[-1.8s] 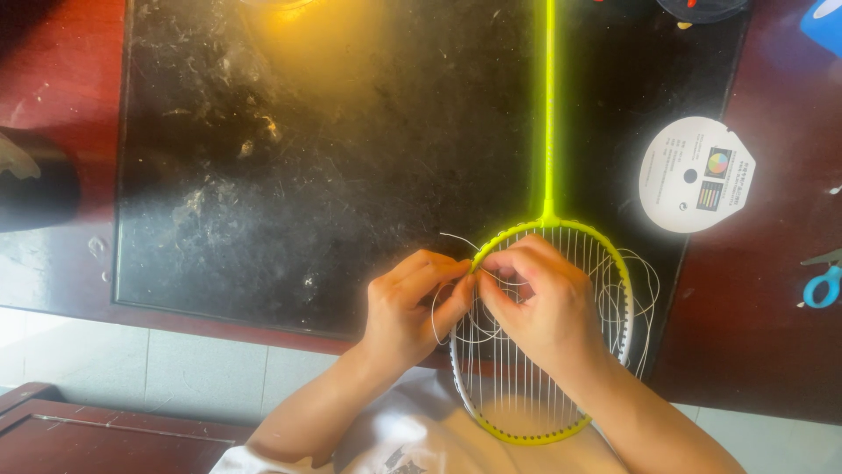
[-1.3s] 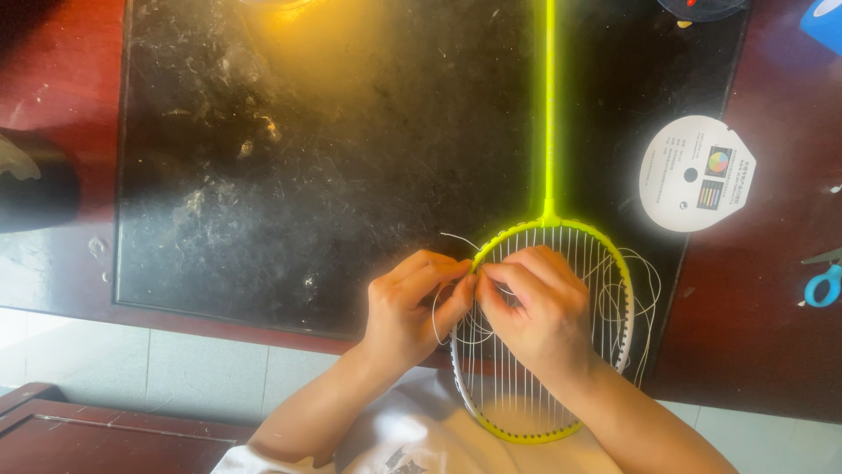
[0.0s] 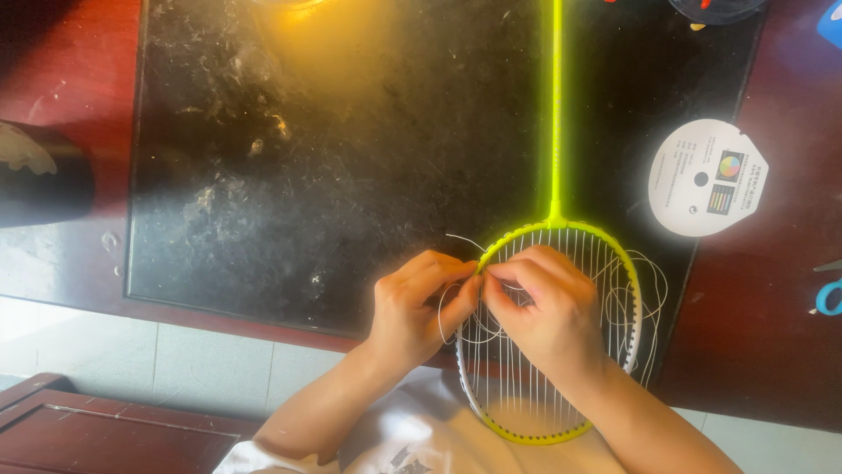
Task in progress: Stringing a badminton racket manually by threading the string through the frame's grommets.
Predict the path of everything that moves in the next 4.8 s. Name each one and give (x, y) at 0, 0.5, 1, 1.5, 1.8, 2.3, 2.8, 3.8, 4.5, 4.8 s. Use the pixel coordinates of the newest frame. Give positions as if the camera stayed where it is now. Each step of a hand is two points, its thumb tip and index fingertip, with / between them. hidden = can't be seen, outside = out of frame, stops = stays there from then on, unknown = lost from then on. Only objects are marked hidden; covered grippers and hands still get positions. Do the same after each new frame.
white racket string: (470, 316) (470, 316) (470, 317) (471, 317) (471, 316) (471, 315) (473, 318) (474, 321) (528, 280) (468, 302)
left hand: (476, 282)/(469, 268) (475, 282)/(469, 266) (475, 282)/(469, 263) (476, 283)/(468, 265) (476, 283)/(468, 265) (475, 284)/(469, 267) (464, 286)/(471, 263) (463, 282)/(471, 270) (415, 245)/(425, 235) (248, 231)/(255, 218)
right hand: (490, 278)/(499, 274) (493, 276)/(499, 269) (493, 288)/(496, 271) (493, 278)/(495, 268) (492, 278)/(495, 274) (490, 275)/(495, 268) (493, 275)/(499, 269) (486, 278)/(497, 272) (784, 264)/(766, 255) (696, 330)/(691, 312)

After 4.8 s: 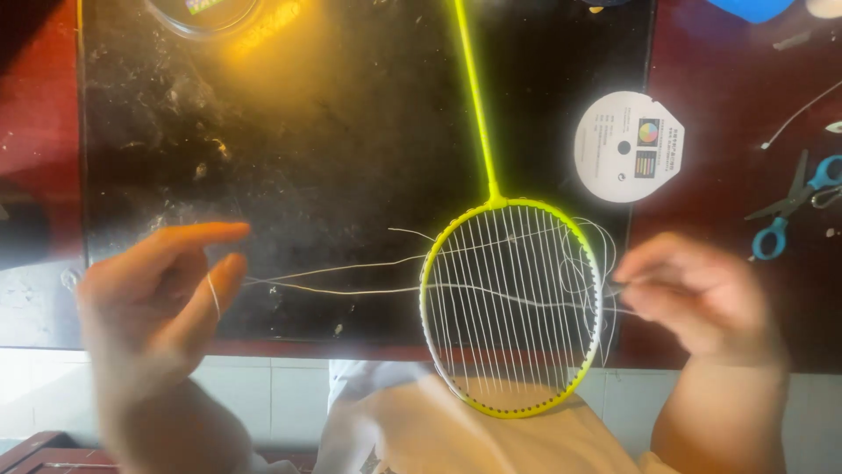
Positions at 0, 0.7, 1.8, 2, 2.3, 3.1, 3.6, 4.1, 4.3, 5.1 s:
neon yellow badminton racket: (510, 298) (524, 311) (511, 300) (512, 297) (512, 297) (508, 294) (520, 298) (525, 301) (520, 303) (518, 283)
white racket string: (418, 287) (478, 341) (377, 298) (416, 304) (421, 268) (307, 288) (456, 305) (498, 361) (477, 355) (432, 333)
left hand: (197, 244)/(204, 232) (510, 316)/(498, 295) (256, 256)/(230, 288) (375, 282)/(367, 243) (414, 280)/(400, 283) (137, 274)/(105, 300) (225, 255)/(214, 271) (451, 281)/(463, 261) (418, 280)/(423, 267) (438, 289)/(439, 280)
right hand: (650, 288)/(642, 272) (382, 411)/(355, 402) (445, 348)/(441, 286) (487, 353)/(479, 323) (523, 309)/(521, 290) (506, 318)/(533, 299) (500, 339)/(501, 313) outside (537, 385)/(532, 374) (571, 366)/(573, 384)

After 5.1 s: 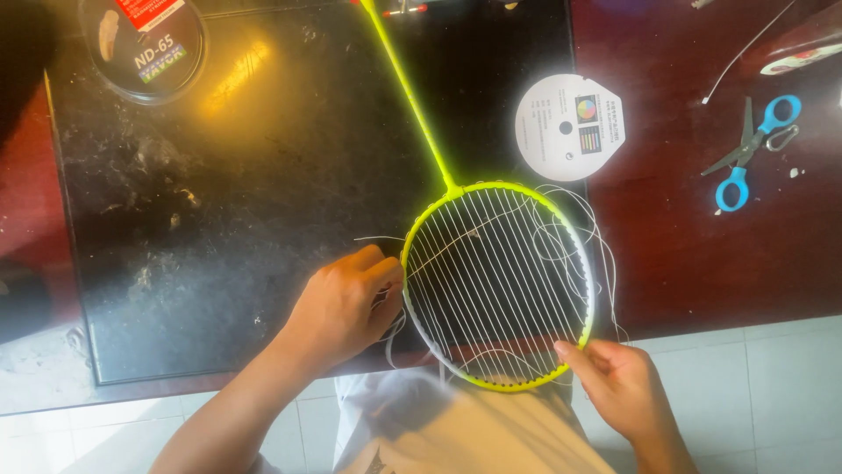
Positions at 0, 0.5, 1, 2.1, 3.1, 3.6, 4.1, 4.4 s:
neon yellow badminton racket: (495, 278) (556, 250) (623, 217) (635, 212) (619, 212) (631, 215) (642, 212) (636, 206)
white racket string: (397, 329) (369, 292) (369, 285) (421, 272) (459, 302) (437, 273) (430, 271) (426, 271)
left hand: (396, 288)/(396, 279) (327, 272)/(329, 270) (178, 368)/(160, 374) (388, 273)/(400, 262) (504, 235)/(467, 241) (387, 312)/(372, 323) unknown
right hand: (564, 350)/(572, 369) (650, 314)/(642, 319) (747, 279)/(734, 308) (784, 259)/(762, 279) (756, 272)/(734, 286) (775, 267)/(746, 282) (790, 269)/(761, 290) (783, 266)/(758, 286)

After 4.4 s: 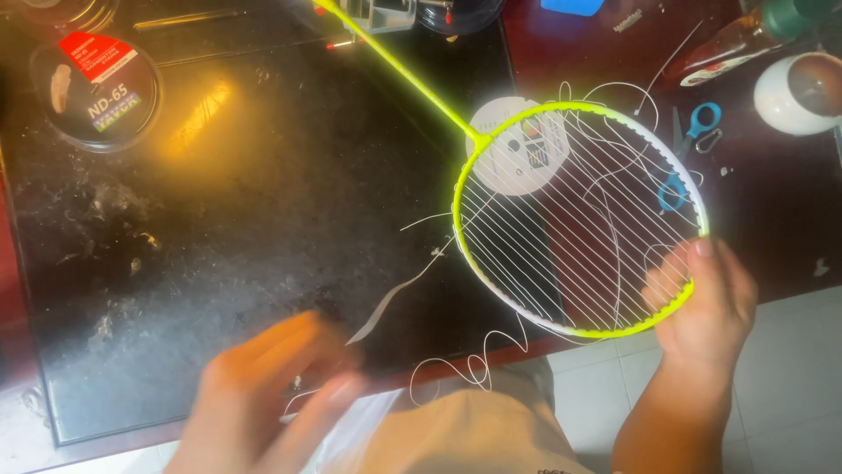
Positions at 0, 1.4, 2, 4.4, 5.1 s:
white racket string: (395, 295) (399, 320) (441, 261) (406, 263) (400, 303)
left hand: (360, 367)/(339, 359) (261, 462)/(255, 439) (449, 265)/(428, 275) (384, 321)/(389, 315) (316, 407)/(307, 404)
right hand: (704, 245)/(689, 265) (719, 239)/(700, 266) (700, 242)/(687, 260) (698, 231)/(687, 249) (700, 230)/(689, 246)

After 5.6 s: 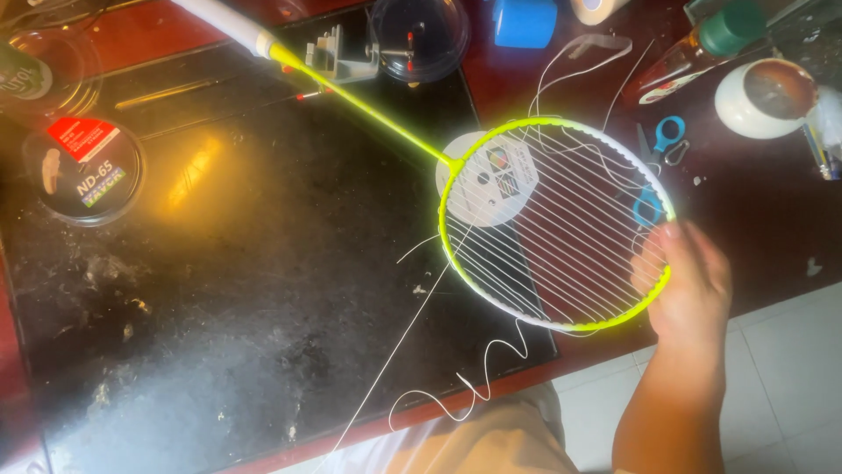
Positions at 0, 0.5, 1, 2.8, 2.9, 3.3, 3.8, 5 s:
neon yellow badminton racket: (550, 219) (551, 212) (548, 216) (543, 224) (543, 219) (575, 207) (712, 213) (323, 224)
white racket string: (395, 328) (390, 321) (438, 272) hidden (414, 350) (414, 350) (414, 350) (434, 398)
right hand: (668, 227)/(662, 244) (665, 225)/(660, 244) (661, 225)/(655, 243) (658, 221)/(645, 229) (662, 218)/(648, 225) (707, 192)/(687, 206) outside (445, 343)/(430, 333)

